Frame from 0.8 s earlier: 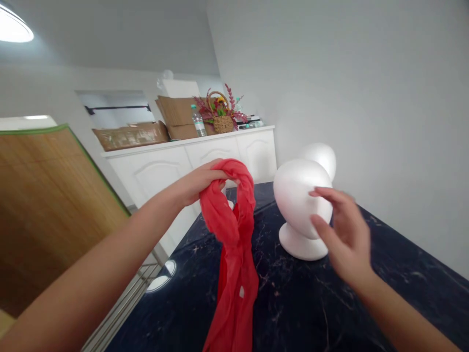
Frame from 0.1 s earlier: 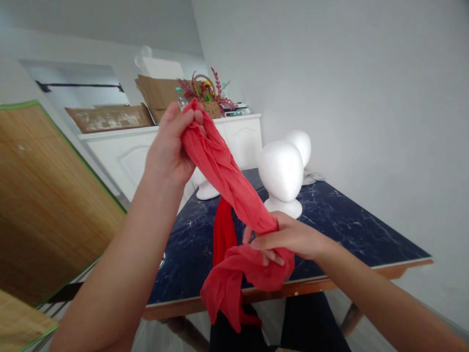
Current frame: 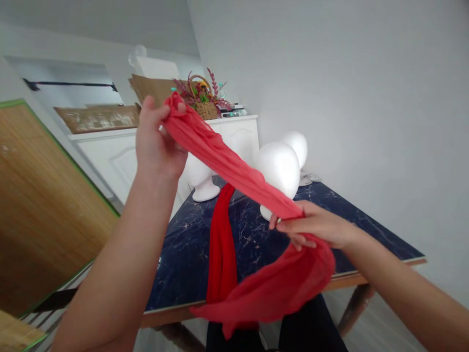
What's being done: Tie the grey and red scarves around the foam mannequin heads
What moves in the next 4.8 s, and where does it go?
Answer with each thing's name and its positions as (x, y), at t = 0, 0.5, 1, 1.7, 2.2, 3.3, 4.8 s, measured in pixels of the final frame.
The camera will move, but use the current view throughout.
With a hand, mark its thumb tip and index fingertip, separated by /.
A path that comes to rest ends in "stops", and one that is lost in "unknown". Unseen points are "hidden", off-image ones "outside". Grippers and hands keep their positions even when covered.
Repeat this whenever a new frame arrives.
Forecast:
coral red scarf: (267, 196) (273, 129) (245, 177) (306, 183) (299, 210) (266, 203) (278, 216)
left hand: (171, 109)/(153, 93) (219, 139)/(210, 133) (239, 174)/(238, 174) (243, 190)/(246, 181) (264, 209)/(266, 198) (275, 207)/(275, 206) (281, 254)/(284, 262)
right hand: (281, 225)/(273, 224) (302, 133)/(302, 134) (296, 179)/(296, 181) (309, 190)/(314, 191) (292, 215)/(289, 214) (265, 220)/(266, 217) (278, 206)/(268, 209)

